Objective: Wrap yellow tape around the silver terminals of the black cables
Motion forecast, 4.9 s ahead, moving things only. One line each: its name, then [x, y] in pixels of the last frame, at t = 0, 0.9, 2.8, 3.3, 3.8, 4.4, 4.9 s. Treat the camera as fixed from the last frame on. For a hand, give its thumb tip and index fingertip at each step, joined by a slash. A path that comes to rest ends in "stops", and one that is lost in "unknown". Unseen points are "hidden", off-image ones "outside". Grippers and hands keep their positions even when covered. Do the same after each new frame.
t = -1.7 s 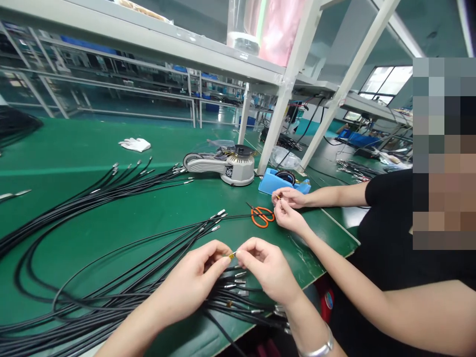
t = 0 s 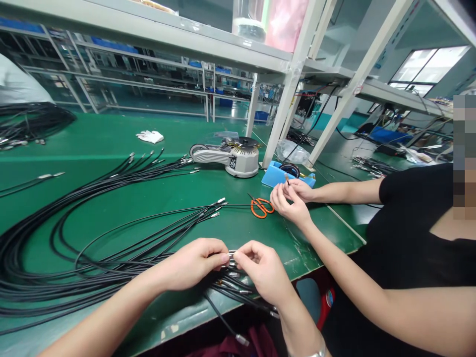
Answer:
black cable with silver terminal: hidden [200, 213] hidden hidden [222, 230] [226, 235] [225, 235]
piece of yellow tape: hidden hidden hidden hidden [226, 146] [222, 240] [222, 238]
left hand: [231, 256]/[222, 271] [188, 224]/[197, 222] unknown
right hand: [236, 254]/[236, 263] [251, 267]/[247, 278] [231, 197]/[233, 202] [231, 144]/[231, 147] [227, 153]/[226, 156] [223, 241]/[223, 248] [223, 239]/[224, 248]

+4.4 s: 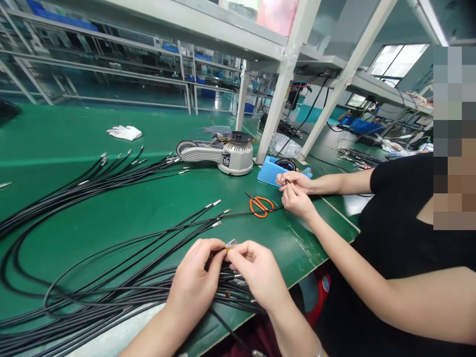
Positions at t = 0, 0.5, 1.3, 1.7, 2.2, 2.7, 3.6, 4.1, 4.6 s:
black cable with silver terminal: [231, 243] [230, 243] [229, 240] [228, 239] [226, 240] [226, 243] [232, 255] [237, 267] [237, 264]
piece of yellow tape: [227, 250] [227, 247] [225, 245] [225, 243] [222, 243] [223, 246] [229, 258] [232, 262] [235, 266]
left hand: [222, 250]/[226, 252] [219, 252]/[229, 258] [219, 251]/[226, 245] [220, 247]/[223, 254] [224, 244]/[223, 255] [222, 246]/[219, 260] [230, 257]/[223, 272] [240, 266]/[235, 283] [206, 276]/[212, 276]
right hand: [229, 251]/[229, 258] [228, 249]/[230, 258] [226, 247]/[227, 254] [226, 248]/[226, 252] [224, 245]/[223, 250] [225, 248]/[223, 254] [238, 253]/[237, 255] [238, 268]/[239, 272] [242, 262]/[243, 269]

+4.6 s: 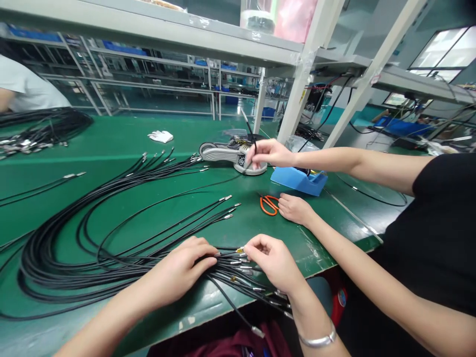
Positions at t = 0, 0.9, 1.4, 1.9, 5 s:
left hand: [214, 255]/[220, 257] [238, 251]/[236, 266] [243, 255]/[239, 271] [244, 254]/[240, 269] [200, 210]/[202, 205]
right hand: [246, 248]/[247, 255] [248, 250]/[249, 258] [246, 255]/[249, 263] [247, 251]/[247, 259] [221, 153]/[221, 155]

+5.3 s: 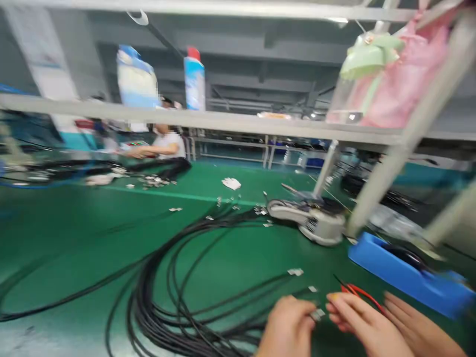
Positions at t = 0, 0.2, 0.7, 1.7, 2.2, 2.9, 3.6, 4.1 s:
black cable with silver terminal: [318, 314] [315, 301] [323, 310] [326, 307] [328, 307] [327, 308] [324, 302] [326, 307]
piece of yellow tape: [332, 296] [328, 324] [319, 318] [323, 309] [324, 310] [322, 310] [320, 305] [321, 309]
left hand: [309, 316]/[312, 308] [312, 309]/[314, 300] [314, 314]/[316, 319] [311, 315]/[323, 321] [312, 315]/[327, 314] [317, 313]/[319, 316] [313, 310]/[316, 311] [317, 309]/[315, 319]
right hand: [330, 305]/[324, 305] [330, 320]/[327, 333] [324, 318]/[318, 326] [327, 320]/[324, 327] [327, 317]/[325, 331] [326, 316]/[319, 320] [326, 311]/[321, 319] [329, 319]/[323, 323]

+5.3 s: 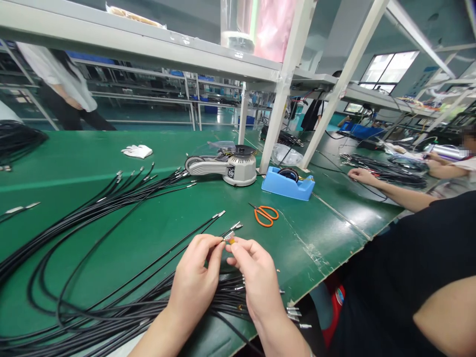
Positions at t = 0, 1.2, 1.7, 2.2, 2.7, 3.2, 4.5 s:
black cable with silver terminal: [229, 236] [230, 236] [228, 234] [228, 238] [229, 238] [217, 272] [240, 266]
piece of yellow tape: [232, 241] [228, 240] [225, 237] [225, 242] [225, 242] [216, 272] [238, 267]
left hand: [221, 246]/[225, 246] [217, 249]/[229, 245] [222, 244]/[223, 245] [222, 243]/[222, 253] [227, 243]/[222, 258] [216, 272]/[208, 286] [216, 280]/[225, 278]
right hand: [233, 245]/[230, 251] [229, 242]/[228, 251] [228, 243]/[226, 249] [228, 245]/[227, 250] [230, 245]/[227, 250] [220, 272]/[215, 273] [244, 262]/[244, 267]

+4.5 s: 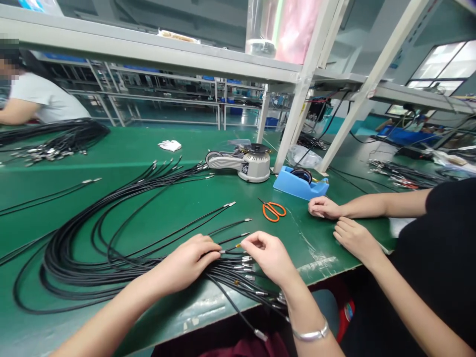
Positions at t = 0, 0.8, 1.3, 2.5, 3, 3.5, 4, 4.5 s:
piece of yellow tape: hidden hidden hidden hidden [264, 151] [258, 154] [245, 224] [240, 227]
left hand: [217, 252]/[225, 254] [240, 248]/[240, 256] [243, 247]/[244, 257] [242, 228]/[249, 231] unknown
right hand: [243, 243]/[243, 248] [246, 244]/[248, 253] [247, 255]/[248, 262] [246, 212]/[248, 219] [264, 151]/[262, 154] [262, 156]/[259, 158] [245, 226]/[243, 231] [243, 228]/[239, 229]

